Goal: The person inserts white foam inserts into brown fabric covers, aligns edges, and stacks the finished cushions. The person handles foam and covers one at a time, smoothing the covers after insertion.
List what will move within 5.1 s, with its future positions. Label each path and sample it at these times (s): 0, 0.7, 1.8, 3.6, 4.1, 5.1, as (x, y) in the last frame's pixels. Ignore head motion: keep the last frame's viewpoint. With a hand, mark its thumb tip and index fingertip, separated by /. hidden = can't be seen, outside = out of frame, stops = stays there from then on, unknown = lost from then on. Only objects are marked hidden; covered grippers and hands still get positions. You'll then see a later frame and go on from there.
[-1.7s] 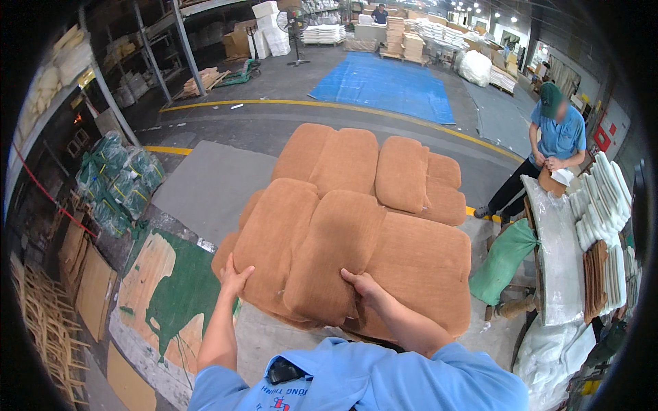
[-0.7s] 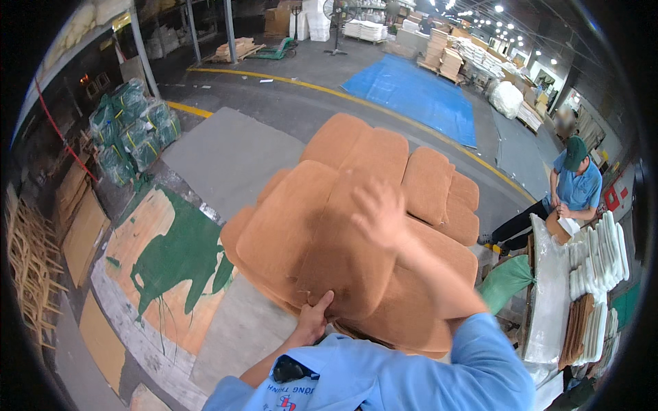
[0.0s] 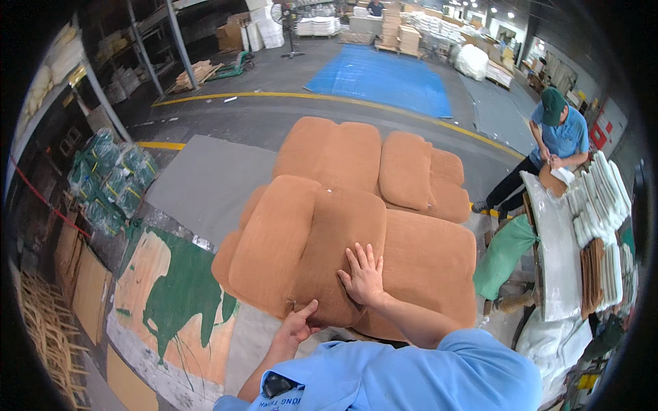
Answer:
brown finished cushion: (339, 257) (338, 257) (350, 240) stops
left hand: (317, 300)/(319, 296) (316, 314)/(317, 320) (398, 350)/(400, 333) (564, 306)/(562, 302) (564, 299)/(560, 296) (561, 264)/(554, 268)

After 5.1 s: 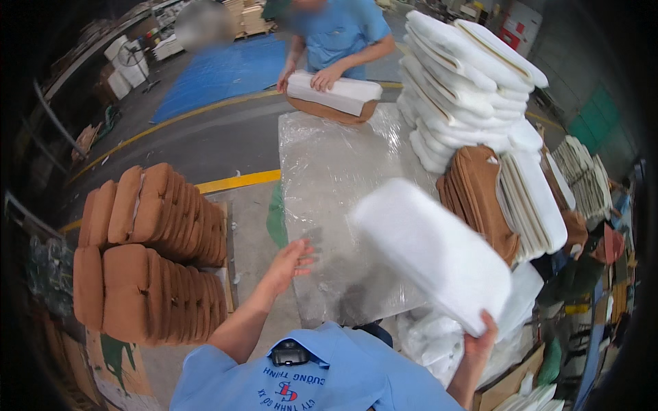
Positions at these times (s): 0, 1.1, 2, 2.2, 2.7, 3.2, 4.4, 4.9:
white foam insert: (432, 254) (367, 279) (364, 281) (364, 281) (373, 270) (374, 273) (378, 281) (383, 281)
brown fabric cover: (483, 195) (483, 195) (483, 195) (483, 195) (483, 195) (483, 195) (483, 195) (499, 202)
left hand: (302, 242)/(310, 244) (294, 252)/(299, 255) (271, 257)/(278, 271) (269, 237)/(280, 250) (273, 240)/(287, 244) (366, 285)/(368, 263) (365, 293)/(359, 272) (358, 294)/(353, 272)
right hand: (485, 316)/(485, 302) (424, 277)/(416, 279) (433, 299)/(417, 307) (441, 274)/(424, 280) (454, 277)/(432, 276) (446, 281)/(433, 286) (436, 252)/(433, 253) (484, 219)/(486, 220)

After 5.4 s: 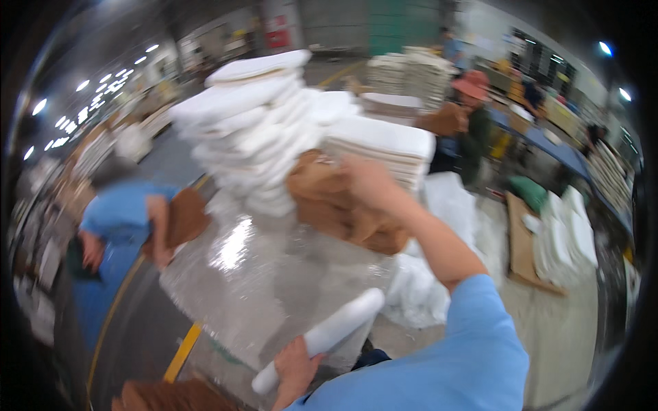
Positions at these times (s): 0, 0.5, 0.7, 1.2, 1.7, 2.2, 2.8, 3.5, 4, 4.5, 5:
white foam insert: (321, 337) (338, 345) (335, 338) (290, 352) (285, 365) stops
brown fabric cover: (344, 197) (251, 276) (275, 285) (303, 293) (302, 287) (302, 290) (224, 285) (241, 306) (252, 309) (234, 308) (236, 306)
left hand: (321, 356)/(301, 345) (310, 358)/(291, 341) (312, 364)/(296, 351) (323, 367)/(309, 351) (327, 364)/(313, 350) (316, 346)/(301, 328) (248, 299)/(232, 296) (215, 289)/(225, 273) (245, 327)/(240, 297) (243, 318)/(227, 295) (229, 325)/(220, 298)
right hand: (340, 175)/(344, 167) (248, 195)/(255, 196) (295, 229)/(297, 229) (304, 309)/(299, 302) (273, 307)/(266, 299) (277, 280)/(265, 274) (243, 273)/(240, 272) (272, 288)/(265, 278) (273, 273)/(268, 268) (253, 271)/(247, 257) (247, 252)/(249, 269)

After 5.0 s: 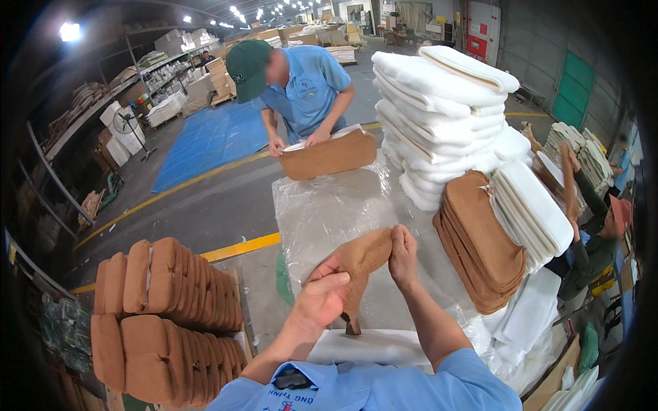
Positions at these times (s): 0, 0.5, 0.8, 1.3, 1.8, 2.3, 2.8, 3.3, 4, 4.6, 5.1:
brown fabric cover: (358, 262) (352, 265) (336, 259) (298, 225) (332, 281) (361, 267) (355, 277) (351, 278) (357, 268) (352, 283) (348, 293)
left hand: (344, 275)/(353, 246) (331, 275)/(342, 254) (304, 254)/(325, 237) (268, 228)/(269, 212) (340, 270)/(350, 265) (331, 254)/(353, 246) (337, 276)/(346, 268) (308, 271)/(329, 259) (354, 277)/(363, 264) (341, 265)/(349, 250) (338, 275)/(346, 261)
right hand: (398, 224)/(387, 239) (393, 222)/(388, 239) (374, 215)/(374, 219) (334, 285)/(340, 279) (346, 248)/(336, 231) (401, 248)/(402, 245) (395, 255)/(397, 251) (390, 250)/(392, 250) (385, 255)/(380, 238) (217, 205)/(225, 189) (187, 148)/(203, 148)

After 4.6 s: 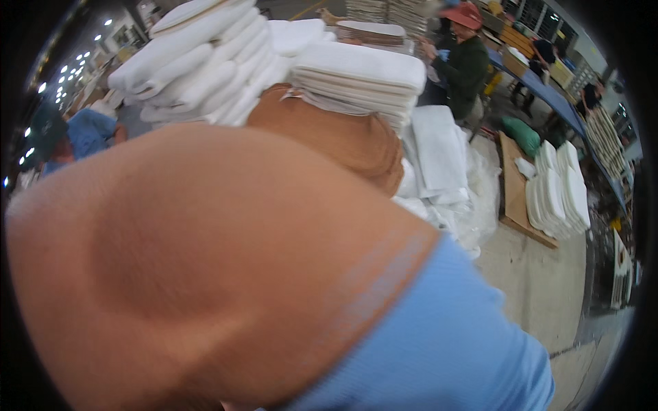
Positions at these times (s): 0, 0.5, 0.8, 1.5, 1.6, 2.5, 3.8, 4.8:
brown fabric cover: (224, 321) (235, 326) (209, 315) (203, 291) (186, 294) (251, 275) (278, 354) (287, 332)
left hand: (204, 313)/(199, 290) (212, 321)/(208, 300) (226, 315)/(221, 296) (145, 293)/(142, 271) (163, 288)/(158, 264) (222, 371)/(230, 322) (253, 378)/(258, 367) (279, 358)/(270, 358)

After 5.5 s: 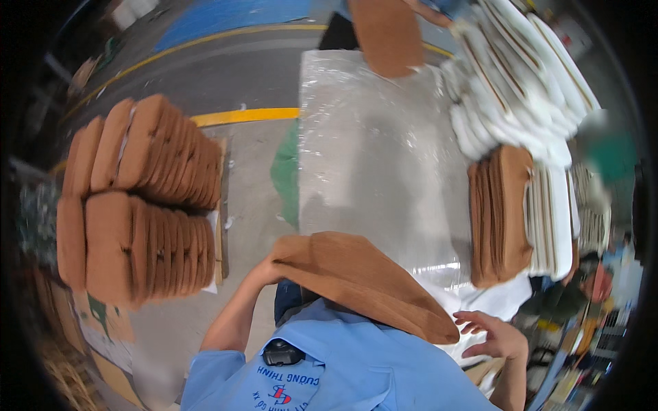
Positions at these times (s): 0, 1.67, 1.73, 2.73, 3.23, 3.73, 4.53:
brown fabric cover: (360, 283) (349, 290) (353, 291) (361, 309) (367, 303) (367, 305) (358, 295)
left hand: (299, 269)/(303, 247) (301, 209)/(300, 210) (321, 218)/(315, 223) (342, 268)/(344, 265) (387, 272)/(396, 272) (397, 280)/(395, 275) (402, 280)/(399, 275)
right hand: (463, 360)/(458, 318) (409, 351)/(415, 336) (409, 351)/(416, 336) (403, 358)/(409, 349) (398, 358)/(406, 349) (394, 361)/(402, 353) (390, 325)/(378, 302)

